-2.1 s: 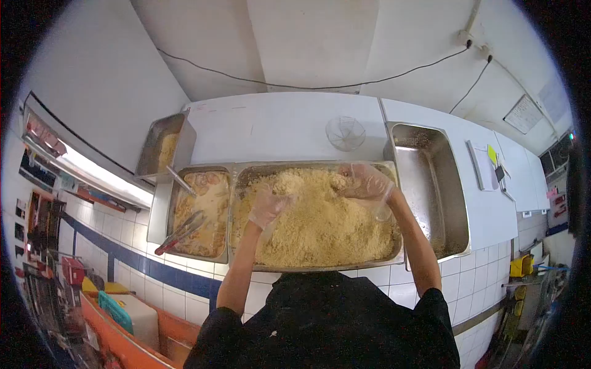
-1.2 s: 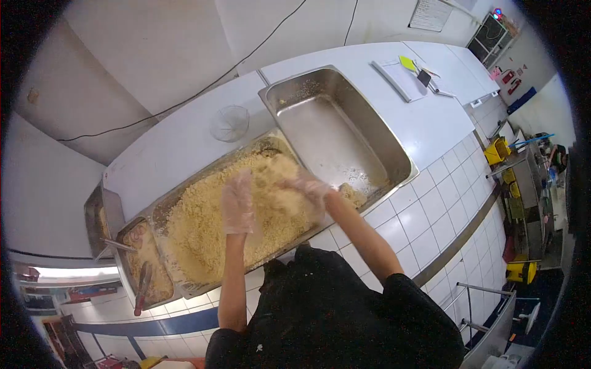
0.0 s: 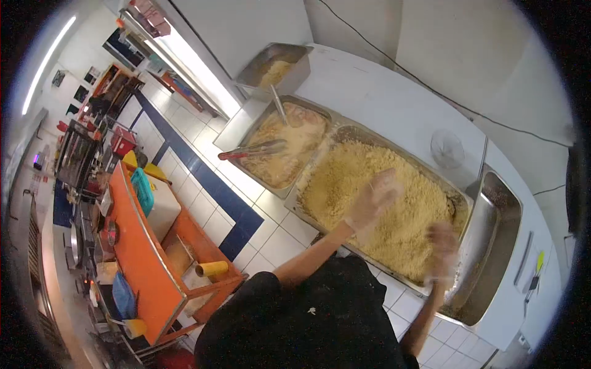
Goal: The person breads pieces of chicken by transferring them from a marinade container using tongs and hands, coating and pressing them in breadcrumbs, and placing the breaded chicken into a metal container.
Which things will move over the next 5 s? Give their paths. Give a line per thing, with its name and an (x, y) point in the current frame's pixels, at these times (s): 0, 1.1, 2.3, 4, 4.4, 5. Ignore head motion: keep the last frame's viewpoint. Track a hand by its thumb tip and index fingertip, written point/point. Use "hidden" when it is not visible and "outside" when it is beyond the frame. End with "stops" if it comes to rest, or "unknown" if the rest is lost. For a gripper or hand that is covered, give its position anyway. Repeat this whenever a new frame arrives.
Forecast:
red-handled metal tongs: (253, 150) (249, 142) (282, 129) (283, 154) (249, 151) (246, 128)
left hand: (395, 194)/(396, 175) (221, 139)/(216, 139) (275, 97)/(275, 100) (258, 135)/(269, 140) (245, 135)/(249, 138) (232, 88)/(238, 108)
right hand: (441, 230)/(435, 228) (251, 141)/(255, 138) (400, 198)/(396, 201) (417, 217)/(412, 216) (413, 220)/(416, 216) (407, 209)/(403, 209)

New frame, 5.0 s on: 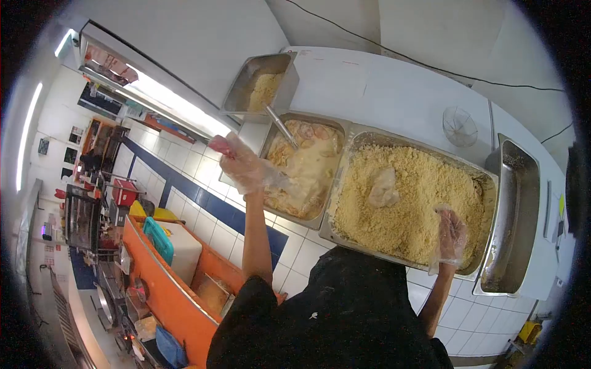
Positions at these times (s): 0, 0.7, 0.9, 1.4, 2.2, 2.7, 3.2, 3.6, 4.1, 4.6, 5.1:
red-handled metal tongs: (259, 169) (238, 165) (253, 164) (380, 161) (253, 192) stops
chicken piece: hidden hidden (287, 189) (365, 154) (428, 200) (428, 200) (428, 200) (428, 200) hidden hidden hidden
left hand: (230, 129)/(243, 148) (218, 142)/(209, 142) (229, 133)/(226, 139) (184, 99)/(266, 122) (243, 181)/(230, 180) (231, 189)/(239, 188) (313, 219)/(313, 207) (395, 216)/(389, 210) (383, 228)/(376, 221) (383, 196)/(378, 199) (406, 210)/(399, 208)
right hand: (445, 211)/(440, 210) (450, 211)/(443, 210) (460, 218)/(452, 217) (476, 227)/(469, 224) (475, 225)/(475, 217) (470, 213)/(474, 205) (463, 216)/(465, 208) (455, 216)/(451, 213) (447, 234)/(450, 223) (457, 210)/(455, 207) (452, 211)/(447, 206)

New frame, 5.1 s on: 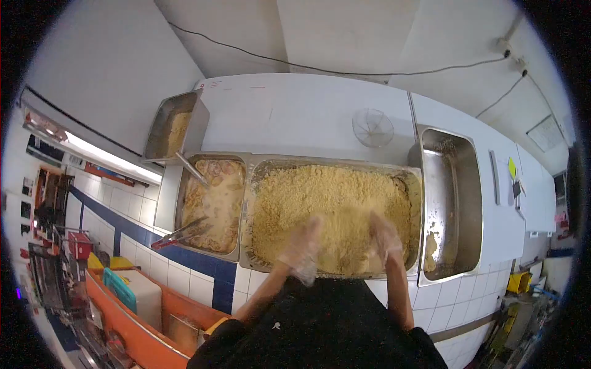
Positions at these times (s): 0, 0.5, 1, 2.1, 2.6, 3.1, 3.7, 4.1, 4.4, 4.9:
large chicken piece: hidden hidden hidden (281, 209) (296, 186) hidden hidden hidden hidden hidden
chicken piece: hidden hidden hidden (352, 215) (362, 181) hidden hidden hidden hidden hidden
left hand: (316, 228)/(312, 225) (309, 191)/(297, 182) (312, 180)/(302, 176) (290, 199)/(280, 195) (318, 191)/(308, 181) (313, 238)/(305, 236) (322, 189)/(311, 183) (335, 188)/(324, 180) (326, 184)/(318, 178) (323, 189)/(317, 178)
right hand: (369, 216)/(365, 212) (331, 195)/(337, 192) (330, 189)/(336, 191) (341, 213)/(346, 189) (353, 201)/(364, 175) (344, 227)/(352, 228) (345, 184)/(351, 179) (341, 186)/(344, 187) (336, 193)/(338, 181) (338, 194)/(343, 180)

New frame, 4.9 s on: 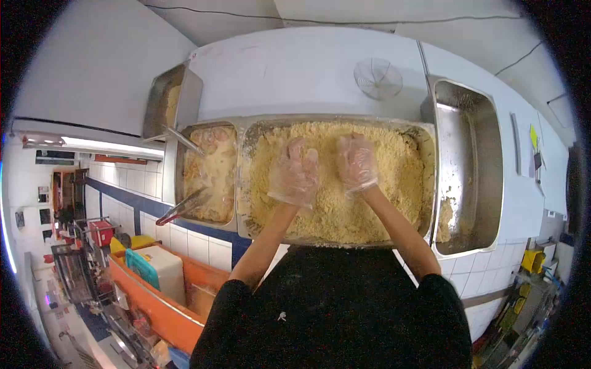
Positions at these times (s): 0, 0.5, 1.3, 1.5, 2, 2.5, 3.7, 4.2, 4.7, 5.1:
large chicken piece: hidden hidden hidden hidden hidden hidden (333, 183) (475, 166) (445, 213) (436, 219)
chicken piece: hidden hidden hidden (386, 182) (390, 183) hidden (447, 219) (447, 219) hidden hidden
left hand: (316, 150)/(308, 137) (293, 153)/(284, 146) (298, 192)/(291, 185) (302, 200)/(295, 191) (305, 190)/(295, 185) (288, 171)/(268, 152) (328, 178)/(319, 151) (488, 155)/(485, 147) (457, 209)/(452, 190) (445, 215)/(446, 209)
right hand: (339, 153)/(344, 138) (349, 140)/(357, 130) (349, 170)/(352, 156) (351, 170)/(353, 157) (353, 176)/(355, 163) (352, 177)/(350, 165) (403, 170)/(408, 164) (477, 223)/(471, 225) (469, 234)/(473, 232) (470, 235)/(475, 232)

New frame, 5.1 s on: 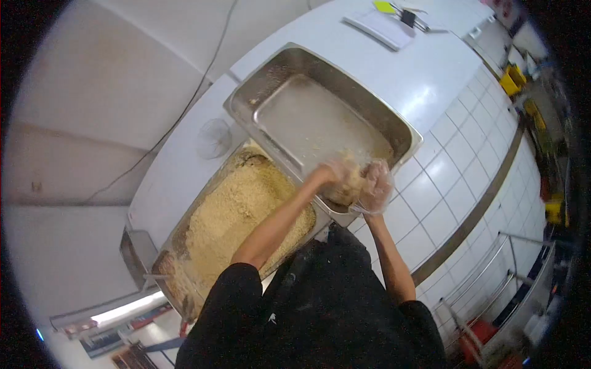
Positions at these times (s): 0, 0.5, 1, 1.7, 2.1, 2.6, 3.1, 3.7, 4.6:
red-handled metal tongs: (187, 314) (187, 314) (187, 314) (187, 314) (187, 314) (187, 314) (190, 312) (173, 308) (168, 300)
left hand: (349, 170)/(349, 162) (287, 143)/(285, 135) (181, 257)/(187, 229) (194, 260)/(188, 240) (186, 272)/(179, 257) (162, 326)/(164, 317) (176, 331)/(184, 333) (155, 316)/(163, 316) (150, 299)/(153, 299)
right hand: (364, 169)/(369, 160) (295, 198)/(305, 176) (208, 289)/(210, 287) (207, 264)/(218, 261) (194, 263)/(206, 263) (175, 282)/(183, 280) (117, 347)/(110, 338) (194, 243)/(189, 234) (199, 245)/(203, 239)

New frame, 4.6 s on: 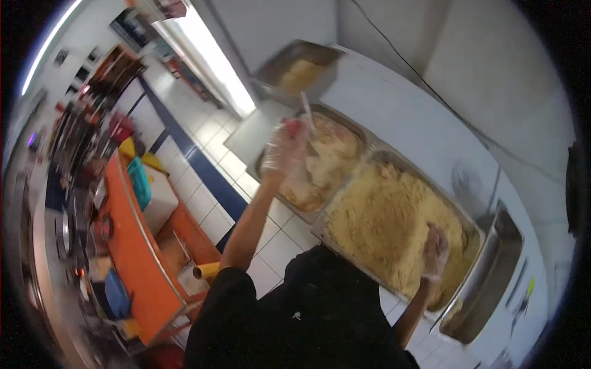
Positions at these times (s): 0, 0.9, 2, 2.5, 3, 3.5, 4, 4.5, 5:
red-handled metal tongs: (297, 148) (291, 131) (291, 150) (299, 121) (335, 196) (340, 137) (296, 143) (280, 144) (307, 130)
pinkish chicken piece: hidden hidden hidden (328, 155) (382, 219) stops
left hand: (305, 126)/(302, 128) (284, 87)/(286, 107) (269, 117)/(279, 127) (275, 75)/(280, 88) (338, 179)/(333, 183) (358, 108)/(346, 115) (284, 106)/(285, 117) (276, 115)/(281, 123) (302, 87)/(303, 95)
right hand: (433, 229)/(429, 224) (433, 240)/(432, 236) (430, 238)/(426, 234) (445, 245)/(435, 242) (450, 254)/(441, 250) (447, 251)/(439, 247) (441, 249)/(432, 246) (442, 249)/(434, 247) (445, 257)/(438, 254)

